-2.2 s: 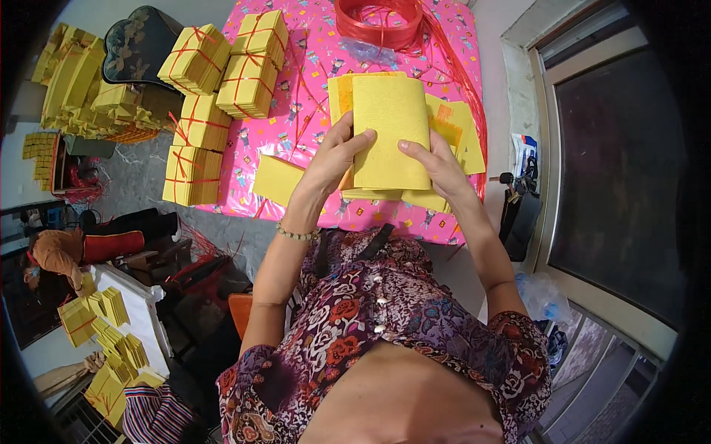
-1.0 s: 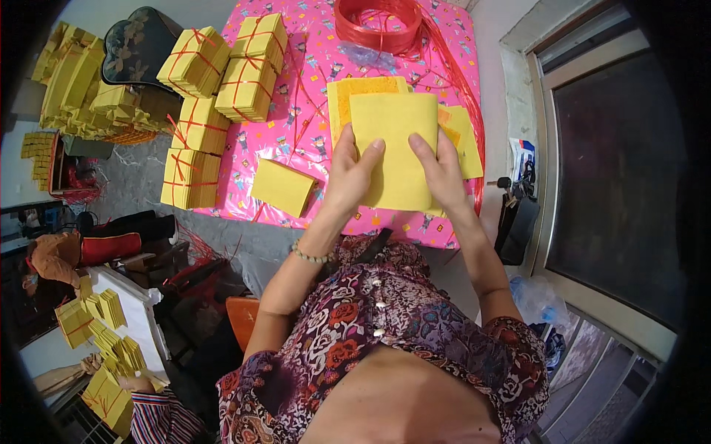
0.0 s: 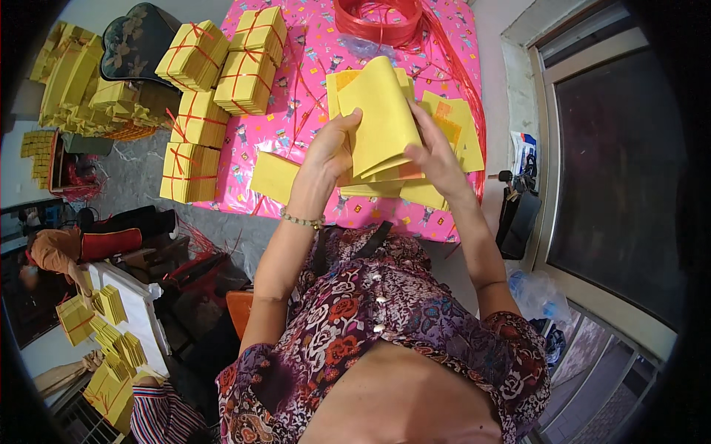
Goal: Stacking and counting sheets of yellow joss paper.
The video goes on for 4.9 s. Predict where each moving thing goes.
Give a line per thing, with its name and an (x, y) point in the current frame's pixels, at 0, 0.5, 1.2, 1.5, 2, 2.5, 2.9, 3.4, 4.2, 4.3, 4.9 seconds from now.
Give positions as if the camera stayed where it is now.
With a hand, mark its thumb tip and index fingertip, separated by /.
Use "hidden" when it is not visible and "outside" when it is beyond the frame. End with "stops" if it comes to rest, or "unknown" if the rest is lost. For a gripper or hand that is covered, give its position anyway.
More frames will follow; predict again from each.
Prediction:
batch of yellow joss paper sheets: (380, 120) (376, 116) (370, 115) (375, 113) (376, 111) (350, 93) (388, 125) (373, 137) (385, 131) stops
left hand: (359, 110)/(368, 106) (351, 111)/(373, 108) (348, 112)/(372, 108) (350, 109)/(372, 104) (347, 112)/(368, 107) (325, 99)/(322, 80) (363, 134)/(361, 118) (360, 141)/(352, 114) stops
right hand: (400, 148)/(406, 96) (373, 177)/(398, 108) (381, 169)/(394, 117) (383, 162)/(393, 147) (386, 156)/(395, 138) (414, 145)/(417, 115) (434, 124)/(439, 89) (390, 140)/(385, 99) (391, 153)/(405, 99) (388, 162)/(398, 109) (405, 144)/(415, 108)

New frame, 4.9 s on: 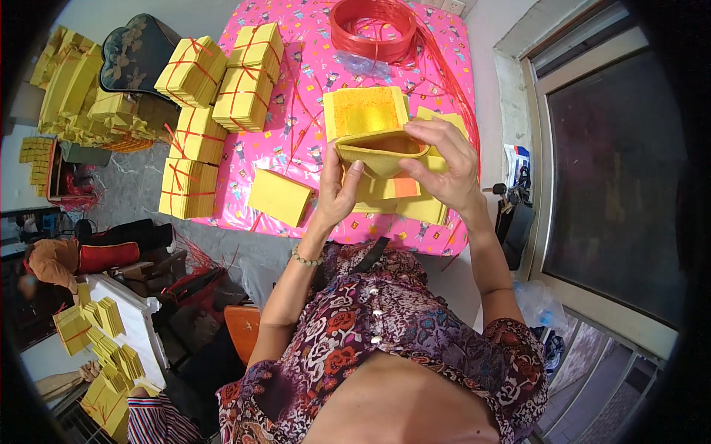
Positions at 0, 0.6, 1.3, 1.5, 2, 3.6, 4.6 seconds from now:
batch of yellow joss paper sheets: (381, 153) (381, 151) (383, 155) (383, 155) (388, 152) (387, 150) (391, 168)
left hand: (359, 162)/(352, 135) (355, 163)/(345, 130) (362, 166)/(352, 129) (362, 164)/(353, 130) (366, 160)/(357, 134) (376, 135)/(371, 117) (373, 158)/(366, 133)
right hand: (401, 164)/(411, 129) (422, 149)/(404, 130) (435, 138)/(390, 133) (436, 140)/(390, 134) (385, 165)/(411, 111) (388, 147)/(402, 121) (413, 145)/(403, 129)

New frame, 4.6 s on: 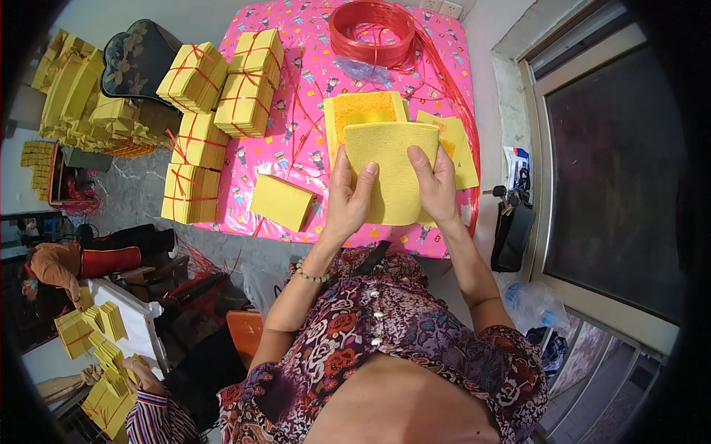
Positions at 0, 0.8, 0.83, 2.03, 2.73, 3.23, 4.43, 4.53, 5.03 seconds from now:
batch of yellow joss paper sheets: (391, 172) (366, 185) (366, 186) (281, 220) (281, 204) stops
left hand: (373, 162)/(366, 137) (349, 172)/(342, 147) (348, 173)/(341, 148) (263, 223)/(255, 208) (265, 208)/(263, 203) (269, 206)/(263, 204) (348, 209)/(338, 191) stops
right hand: (412, 149)/(402, 134) (387, 171)/(383, 170) (384, 175)/(379, 174) (329, 236)/(333, 230) (403, 193)/(404, 174) (401, 204)/(398, 182) (396, 190)/(396, 188) stops

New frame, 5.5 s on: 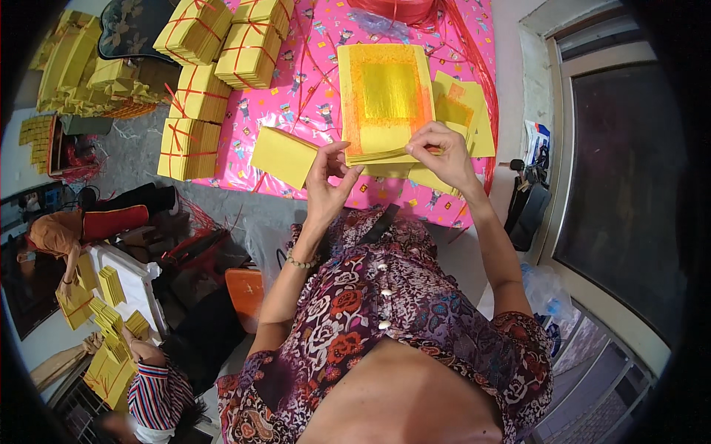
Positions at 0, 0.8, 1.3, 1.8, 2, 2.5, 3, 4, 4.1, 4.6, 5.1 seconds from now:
batch of yellow joss paper sheets: (386, 103) (386, 103) (386, 101) (385, 96) (386, 96) (386, 97) (386, 97) (386, 99) (387, 97) (389, 79) (402, 102)
left hand: (358, 167)/(346, 146) (361, 164)/(347, 146) (362, 167)/(346, 143) (361, 167)/(344, 143) (361, 167)/(344, 143) (362, 166)/(344, 143) (362, 159)/(339, 133) (368, 155)/(346, 121) (379, 160)/(377, 125) (357, 127)/(376, 100) (358, 129)/(364, 120)
right hand: (411, 150)/(412, 149) (410, 148)/(414, 149) (414, 149)/(413, 143) (420, 152)/(412, 147) (409, 163)/(410, 151) (411, 163)/(410, 151) (412, 159)/(412, 151) (409, 161)/(409, 154) (408, 161)/(409, 153) (431, 115)/(450, 90) (407, 121)/(454, 69)

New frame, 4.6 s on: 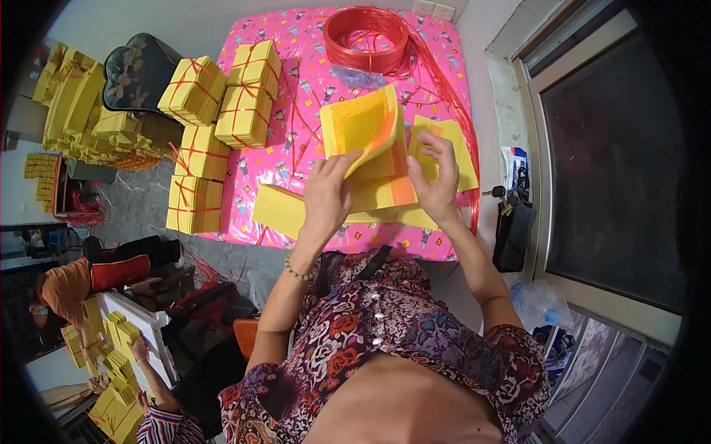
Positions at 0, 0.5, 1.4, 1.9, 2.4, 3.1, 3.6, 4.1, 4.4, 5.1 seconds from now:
batch of yellow joss paper sheets: (367, 133) (380, 152) (384, 150) (378, 161) (378, 169) (389, 184) (385, 183) (390, 188) (385, 185) (371, 200)
left hand: (343, 180)/(357, 154) (344, 181)/(350, 173) (367, 160)/(343, 124) (365, 150)/(367, 137) (366, 157)/(363, 140) (373, 183)/(364, 161) (373, 176)/(363, 154) (375, 191)/(364, 173) (371, 183)/(359, 165) (358, 189)/(349, 168)
right hand: (405, 161)/(419, 136) (385, 169)/(423, 114) (386, 170)/(399, 128) (388, 153)/(386, 137) (381, 168)/(388, 136) (389, 185)/(392, 157) (388, 177)/(389, 153) (391, 191)/(396, 158) (389, 178)/(389, 154) (395, 160)/(388, 155)

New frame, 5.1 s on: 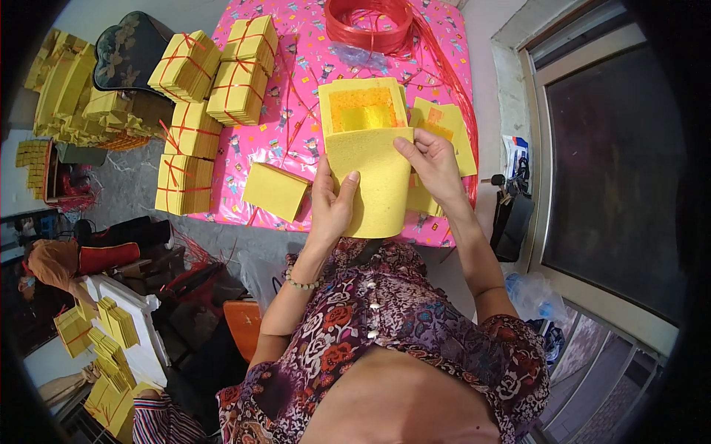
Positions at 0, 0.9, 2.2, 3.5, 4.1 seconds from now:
batch of yellow joss paper sheets: (370, 182) (318, 188) (278, 204) (274, 192) (272, 191)
left hand: (356, 171)/(347, 148) (304, 184)/(291, 166) (267, 210)/(262, 202) (256, 202)/(241, 208) (347, 200)/(328, 177)
right hand: (397, 142)/(389, 136) (348, 196)/(348, 192) (383, 158)/(380, 143) (397, 192)/(392, 167) (395, 180)/(398, 178)

